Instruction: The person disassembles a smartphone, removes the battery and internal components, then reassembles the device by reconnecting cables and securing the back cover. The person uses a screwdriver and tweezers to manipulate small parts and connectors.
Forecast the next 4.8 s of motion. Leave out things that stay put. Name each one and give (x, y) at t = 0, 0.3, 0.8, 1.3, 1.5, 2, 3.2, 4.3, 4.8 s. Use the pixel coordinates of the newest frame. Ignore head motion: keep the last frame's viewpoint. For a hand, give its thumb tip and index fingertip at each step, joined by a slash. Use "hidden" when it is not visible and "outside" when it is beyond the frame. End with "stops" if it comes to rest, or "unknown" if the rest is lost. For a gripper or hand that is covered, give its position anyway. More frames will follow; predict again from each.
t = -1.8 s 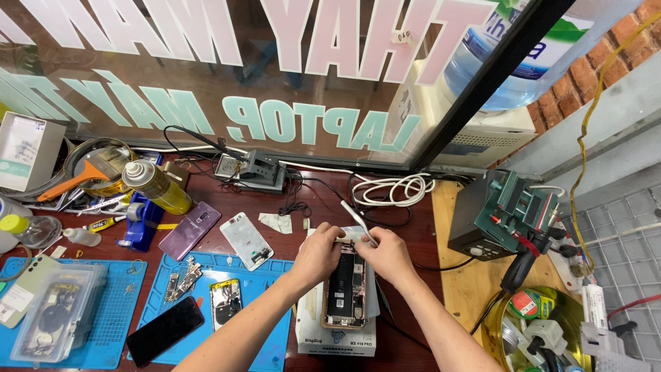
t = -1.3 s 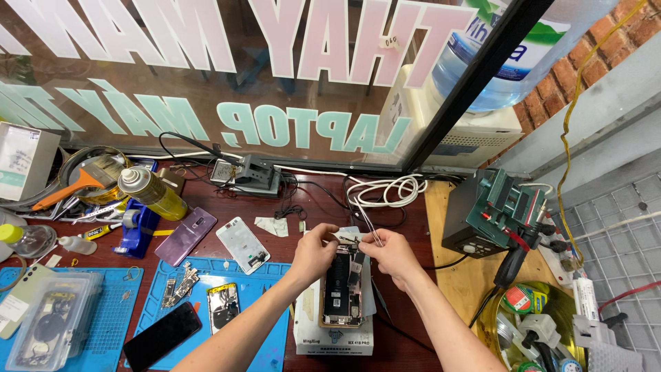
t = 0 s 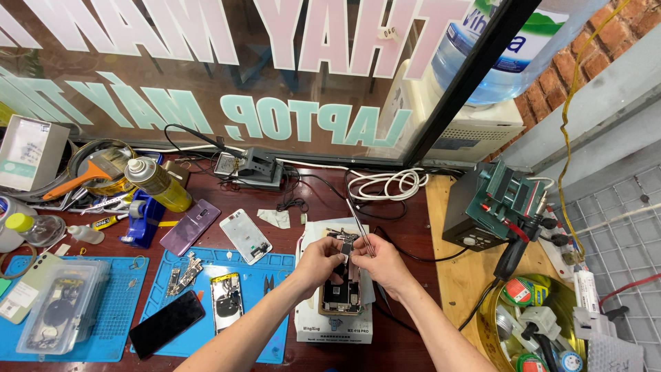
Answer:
metal tweezers: (358, 223) (360, 224) (364, 223) (364, 222) (364, 222) (357, 223) (380, 206) (392, 216) (387, 218)
right hand: (352, 259)/(353, 249) (352, 259)/(355, 249) (353, 258)/(358, 248) (355, 256)/(356, 247) (356, 256)/(357, 247) (353, 250)/(354, 251) (379, 223)/(368, 231) (363, 226)/(365, 230) (365, 225)/(367, 230)

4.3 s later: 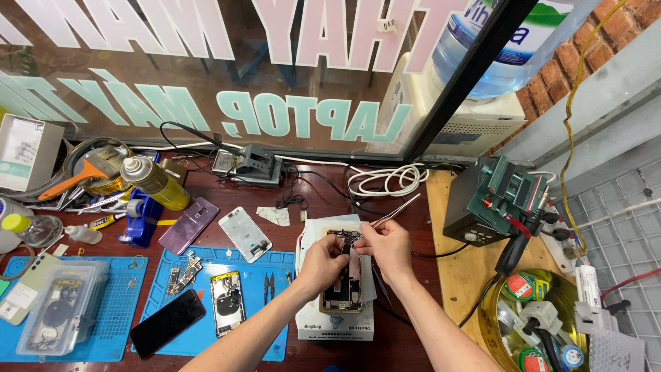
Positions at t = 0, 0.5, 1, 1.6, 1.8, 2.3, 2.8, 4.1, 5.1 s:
phone logic board: (347, 250) (348, 250) (338, 256) (334, 278) (332, 281) (277, 309) (233, 261) (178, 279) (178, 279)
metal tweezers: (393, 214) (387, 216) (385, 211) (371, 212) (369, 215) (326, 225) (352, 223) (402, 281) hidden
left hand: (349, 256)/(345, 252) (350, 256)/(347, 252) (340, 247)/(349, 244) (332, 258)/(351, 252) (327, 260)/(347, 257) (303, 281)/(309, 279) (243, 262)/(243, 258) (329, 273)/(319, 271) (335, 288)/(335, 254)
right hand: (363, 225)/(365, 228) (365, 224)/(368, 229) (372, 226)/(363, 221) (361, 233)/(356, 235) (358, 235)/(353, 236) (324, 244)/(321, 238) (363, 237)/(350, 238) (403, 297)/(410, 291) (360, 248)/(353, 251)

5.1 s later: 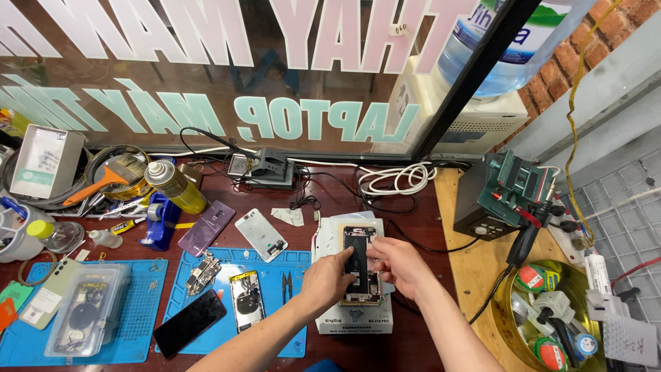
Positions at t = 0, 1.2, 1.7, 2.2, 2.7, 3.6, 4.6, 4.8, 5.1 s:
rose-gold phone body with battery: (360, 263) (368, 265) (366, 262) (363, 262) (361, 259) (363, 268) (377, 267) (377, 269) (369, 258)
left hand: (352, 280)/(350, 248) (345, 277)/(338, 252) (346, 271)/(342, 273) (351, 272)/(345, 271) (351, 261)/(352, 257) (356, 254)/(362, 248) (362, 290)/(376, 264) (363, 290)/(377, 265) (355, 280)/(365, 259)
right hand: (375, 240)/(367, 244) (400, 264)/(401, 265) (377, 262)/(380, 259) (376, 258)/(377, 259) (366, 257)/(361, 248) (371, 248)/(364, 246) (379, 242)/(375, 234) (379, 243)/(375, 235) (385, 238)/(379, 236)

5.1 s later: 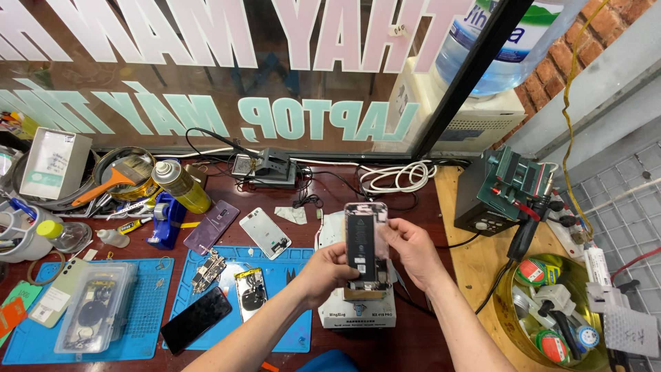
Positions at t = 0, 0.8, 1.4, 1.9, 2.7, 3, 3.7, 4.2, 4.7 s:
rose-gold phone body with battery: (367, 246) (339, 247) (349, 246) (348, 250) (348, 248) (323, 241) (243, 257) (193, 270) (110, 272)
left hand: (355, 274)/(365, 253) (333, 266)/(340, 254) (343, 264)/(365, 242) (343, 267)/(360, 247) (344, 266)/(349, 246) (322, 255)/(325, 241) (231, 240)/(248, 238) (175, 251)/(207, 244) (95, 251)/(125, 248)
right hand: (384, 232)/(378, 230) (386, 286)/(391, 278) (373, 246)/(371, 242) (370, 240)/(369, 236) (368, 238)/(366, 229) (336, 239)/(336, 221) (260, 256)/(263, 243) (233, 249)/(236, 244) (198, 227)/(193, 236)

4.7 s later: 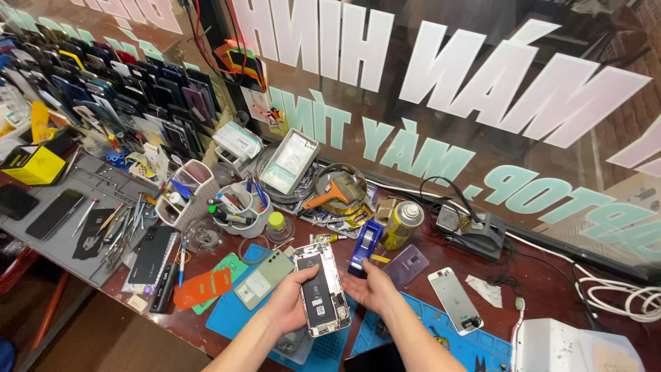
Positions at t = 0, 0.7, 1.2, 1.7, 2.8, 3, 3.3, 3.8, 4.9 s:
rose-gold phone body with battery: (322, 289) (309, 270) (305, 272) (312, 281) (350, 288) (352, 288) (352, 288) (363, 291) (361, 296)
white-framed phone screen: (455, 301) (455, 301) (455, 301) (455, 301) (455, 301) (455, 301) (418, 284) (419, 285) (391, 279)
small SIM tray: hidden (347, 271) (339, 262) (330, 269) hidden hidden hidden hidden hidden
left hand: (316, 265)/(337, 271) (307, 250)/(326, 258) (311, 251)/(321, 246) (321, 260)/(333, 252) (355, 278)/(357, 261) (353, 276)/(358, 269) (347, 280)/(355, 272) (355, 282)/(364, 272) (343, 248)/(373, 269)
right hand: (363, 261)/(353, 266) (352, 269)/(347, 269) (343, 268)/(340, 267) (334, 269)/(335, 245) (369, 281)/(365, 291) (375, 284)/(371, 286) (422, 293)/(434, 282) (418, 291)/(434, 277) (399, 289)/(402, 279)

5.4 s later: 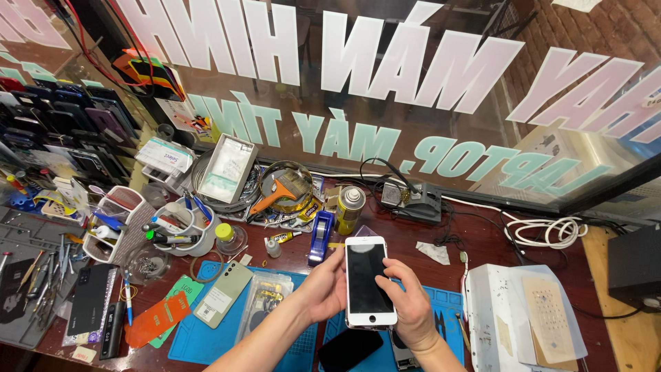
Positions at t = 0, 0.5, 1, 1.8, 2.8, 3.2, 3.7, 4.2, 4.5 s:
rose-gold phone body with battery: (370, 286) (371, 284) (360, 281) (361, 283) (357, 271) (358, 270) (354, 273) (359, 281) (359, 281)
white-framed phone screen: (370, 281) (372, 279) (361, 275) (361, 279) (357, 268) (358, 268) (354, 271) (359, 279) (359, 279)
left hand: (342, 247)/(369, 255) (346, 246)/(371, 255) (340, 248)/(361, 256) (340, 253)/(358, 258) (338, 243)/(351, 244) (336, 244)/(348, 236) (337, 248)/(345, 247) (335, 255)/(345, 252) (338, 254)/(349, 253)
right hand: (383, 293)/(380, 276) (379, 293)/(382, 274) (374, 312)/(369, 269) (361, 330)/(364, 267) (361, 308)/(365, 260) (366, 306)/(364, 259) (367, 312)/(362, 265) (374, 278)/(371, 263) (379, 278)/(374, 270)

